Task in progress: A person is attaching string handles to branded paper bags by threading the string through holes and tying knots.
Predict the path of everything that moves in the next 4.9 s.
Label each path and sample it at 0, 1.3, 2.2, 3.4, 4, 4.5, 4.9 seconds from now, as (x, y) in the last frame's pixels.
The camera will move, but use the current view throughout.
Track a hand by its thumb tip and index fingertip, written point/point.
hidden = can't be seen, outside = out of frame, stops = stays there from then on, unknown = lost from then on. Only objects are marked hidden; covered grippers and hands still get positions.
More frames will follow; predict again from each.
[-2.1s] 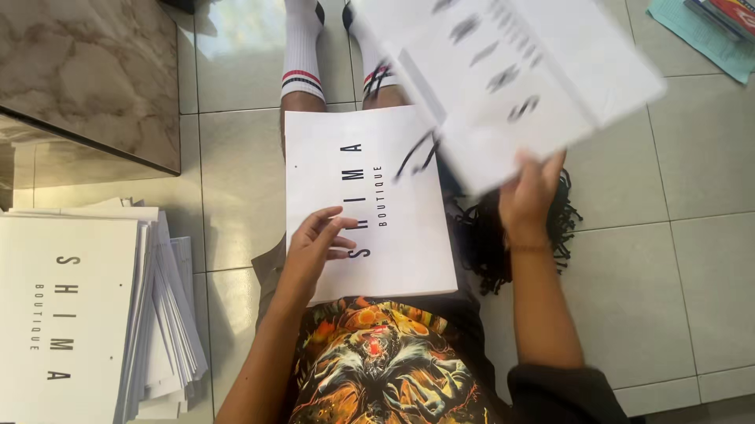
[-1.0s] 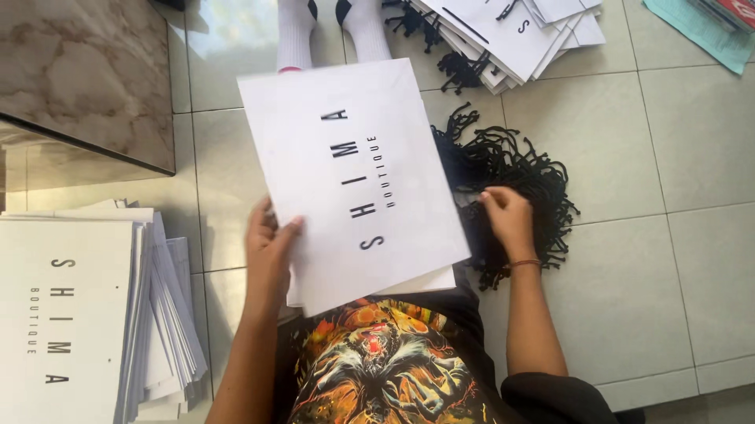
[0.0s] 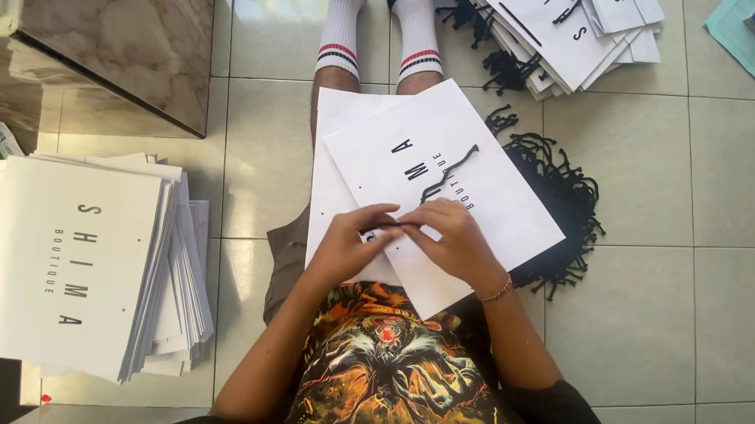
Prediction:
black handle cord: (432, 188) (421, 143) (420, 144) (410, 174) (385, 209) (387, 207) (380, 206)
left hand: (398, 236)/(401, 207) (352, 200)/(346, 183) (359, 194)/(357, 184) (350, 196)/(352, 194) (371, 210)/(377, 198) (385, 208)/(381, 209) (384, 216)/(386, 210)
right hand: (400, 228)/(397, 222) (370, 182)/(372, 184) (369, 195)/(362, 186) (374, 199)/(367, 186) (395, 200)/(381, 188) (384, 207)/(386, 204) (387, 206)/(383, 204)

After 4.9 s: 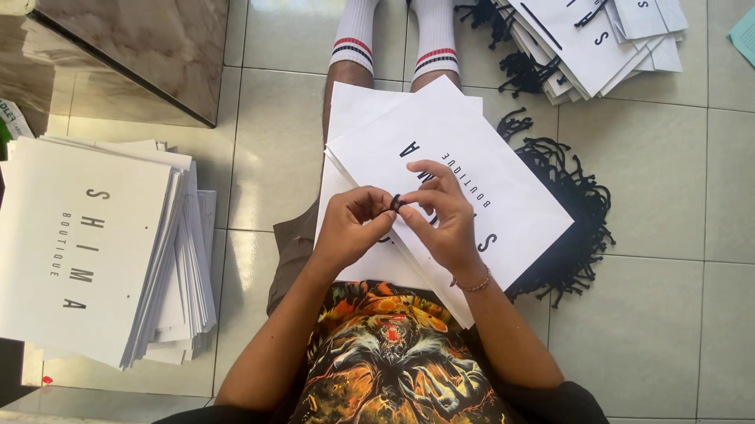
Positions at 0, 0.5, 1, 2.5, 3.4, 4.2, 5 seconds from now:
white SHIMA Boutique paper bag: (448, 198) (451, 198) (450, 196) (450, 182) (448, 181) (447, 179) (440, 180)
black handle cord: (395, 204) (400, 207) (389, 211) (412, 187) (422, 185) (417, 189) (404, 188)
left hand: (398, 215)/(401, 209) (398, 210)/(400, 201) (382, 203)/(377, 184) (404, 219)/(397, 195) (391, 232)/(386, 224) (398, 227)/(397, 226) (397, 233)/(393, 235)
right hand: (403, 205)/(398, 202) (408, 202)/(404, 203) (372, 218)/(388, 191) (408, 225)/(409, 217) (400, 225)/(403, 223) (408, 233)/(403, 228) (405, 233)/(397, 214)

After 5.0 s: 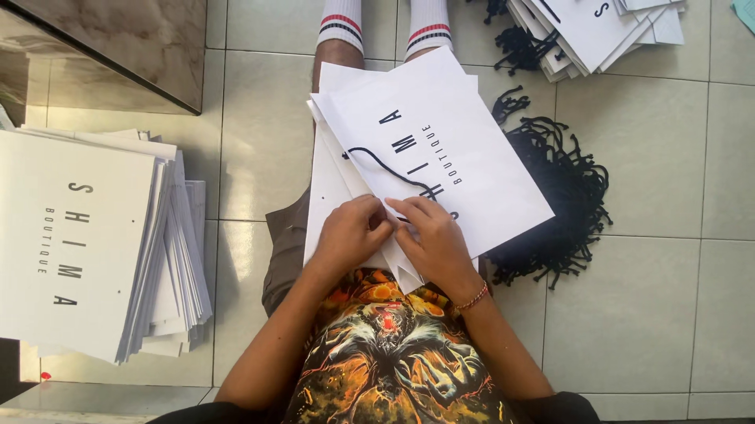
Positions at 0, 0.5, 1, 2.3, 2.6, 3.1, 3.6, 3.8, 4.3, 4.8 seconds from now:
white SHIMA Boutique paper bag: (432, 165) (437, 153) (437, 156) (429, 151) (429, 152) (426, 91) (400, 180) (402, 178) (416, 180) (442, 192)
black handle cord: (395, 174) (378, 189) (379, 187) (377, 190) (373, 185) (356, 133) (316, 229) (325, 231) (333, 242) (336, 244)
black handle cord: hidden hidden hidden hidden hidden hidden hidden hidden (527, 180) (491, 184)
left hand: (389, 221)/(385, 223) (353, 206)/(363, 197) (384, 205)/(383, 193) (406, 234)/(409, 223) (399, 208)/(400, 200) (362, 180)/(354, 159) (335, 187)/(315, 177) (323, 187)/(308, 170) (355, 197)/(341, 186) (378, 231)/(357, 228)
right hand: (397, 221)/(388, 202) (393, 229)/(380, 199) (401, 225)/(385, 218) (416, 222)/(408, 224) (411, 202)/(405, 202) (558, 108)/(549, 93) (476, 184)/(482, 177) (486, 186)/(492, 179) (535, 168)/(534, 168) (452, 186)/(451, 178)

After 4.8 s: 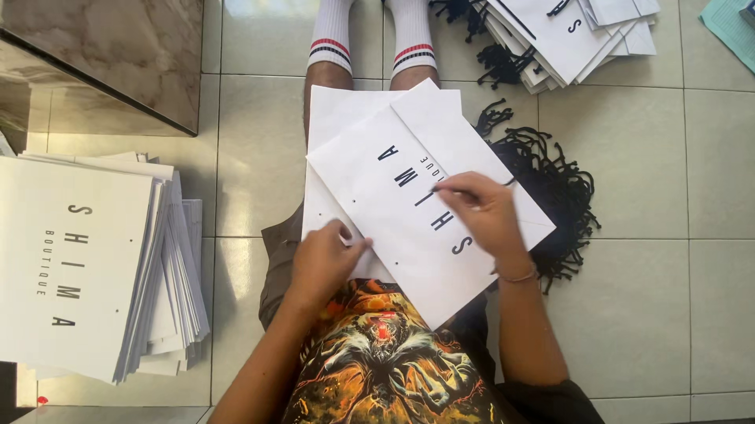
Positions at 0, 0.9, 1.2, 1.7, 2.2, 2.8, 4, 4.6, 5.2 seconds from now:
black handle cord: (329, 256) (335, 259) (347, 249) (357, 241) (362, 239) (364, 239) (347, 251) (363, 243) (354, 251)
black handle cord: (474, 192) (442, 196) (435, 186) (436, 184) (436, 186) (433, 187) (378, 204) (373, 198) (373, 204)
left hand: (369, 241)/(348, 240) (366, 223)/(358, 212) (346, 213)/(325, 193) (346, 202)/(338, 189) (353, 202)/(349, 194) (365, 196)/(360, 205) (358, 219)/(357, 199) (378, 209)/(373, 202) (369, 214)/(370, 205)
right hand: (438, 195)/(436, 188) (371, 217)/(368, 219) (358, 196)/(360, 197) (356, 198)/(355, 196) (363, 205)/(358, 202) (370, 201)/(364, 193) (372, 221)/(364, 200) (373, 207)/(366, 200) (379, 210)/(370, 203)

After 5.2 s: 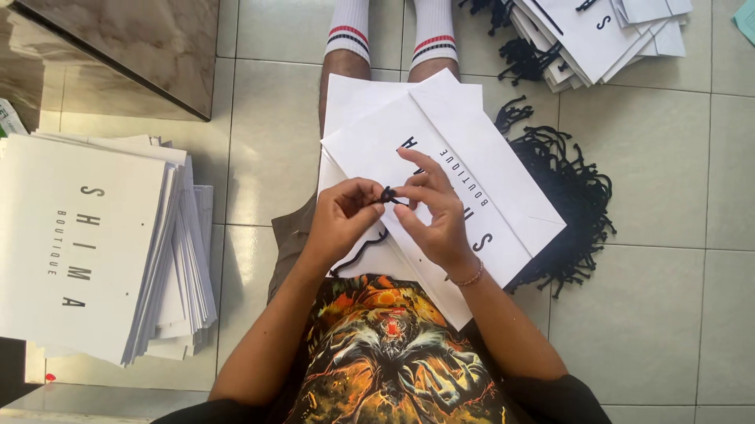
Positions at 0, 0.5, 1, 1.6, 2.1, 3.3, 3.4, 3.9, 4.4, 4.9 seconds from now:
white SHIMA Boutique paper bag: (444, 197) (441, 192) (441, 192) (427, 189) (440, 171) (440, 168) (441, 168) (442, 166) stops
black handle cord: (368, 243) (379, 234) hidden hidden hidden (371, 205) (372, 203) (375, 199) (373, 197) (374, 188)
black handle cord: (390, 196) (397, 195) (400, 195) (445, 186) (416, 172) (423, 161) (424, 160) (423, 166) stops
left hand: (385, 206)/(387, 197) (395, 206)/(395, 198) (396, 205)/(396, 199) (384, 218)/(344, 177) (376, 187)/(350, 162) (385, 225)/(378, 218) (387, 226)/(381, 219) (391, 223)/(392, 219) (401, 224)/(400, 222) (400, 226)/(399, 222)
right hand: (396, 202)/(387, 195) (401, 199)/(399, 200) (409, 196)/(402, 205) (500, 185)/(504, 178) (419, 217)/(423, 199) (405, 222)/(402, 222) (404, 222)/(403, 223) (394, 240)/(398, 229) (408, 230)/(402, 223) (411, 224)/(400, 213)

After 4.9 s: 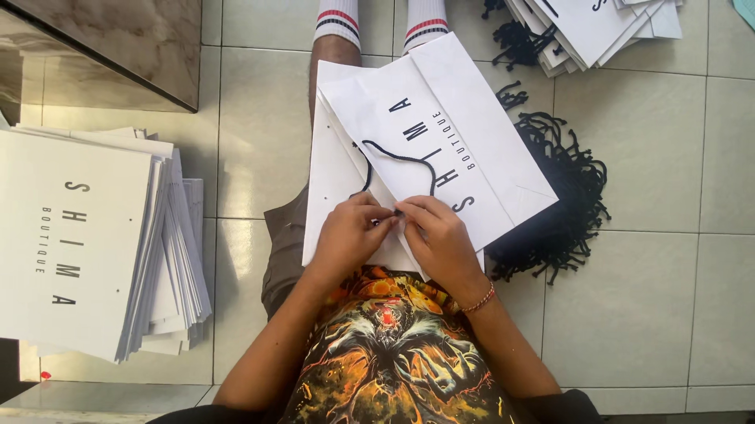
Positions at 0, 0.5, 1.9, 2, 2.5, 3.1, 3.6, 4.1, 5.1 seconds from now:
white SHIMA Boutique paper bag: (436, 153) (434, 155) (431, 153) (428, 152) (433, 155) (426, 175) (435, 163) (433, 159) (424, 163)
black handle cord: (367, 181) hidden (356, 193) (353, 190) (358, 191) (342, 219) (367, 216) (369, 175) (330, 159)
black handle cord: (412, 161) (380, 190) (384, 193) (381, 191) (372, 180) (359, 183) (326, 150) (346, 144) (365, 179)
left hand: (394, 220)/(393, 215) (377, 212)/(395, 216) (400, 223)/(398, 215) (400, 236)/(399, 220) (388, 203)/(383, 193) (346, 175)/(339, 159) (282, 147)/(286, 155) (398, 201)/(377, 190) (365, 201)/(340, 154)
right hand: (405, 217)/(394, 206) (400, 233)/(394, 190) (410, 214)/(405, 214) (409, 217)/(404, 217) (381, 209)/(386, 189) (396, 236)/(383, 229) (429, 218)/(414, 210) (403, 215)/(403, 213) (386, 285)/(390, 291)

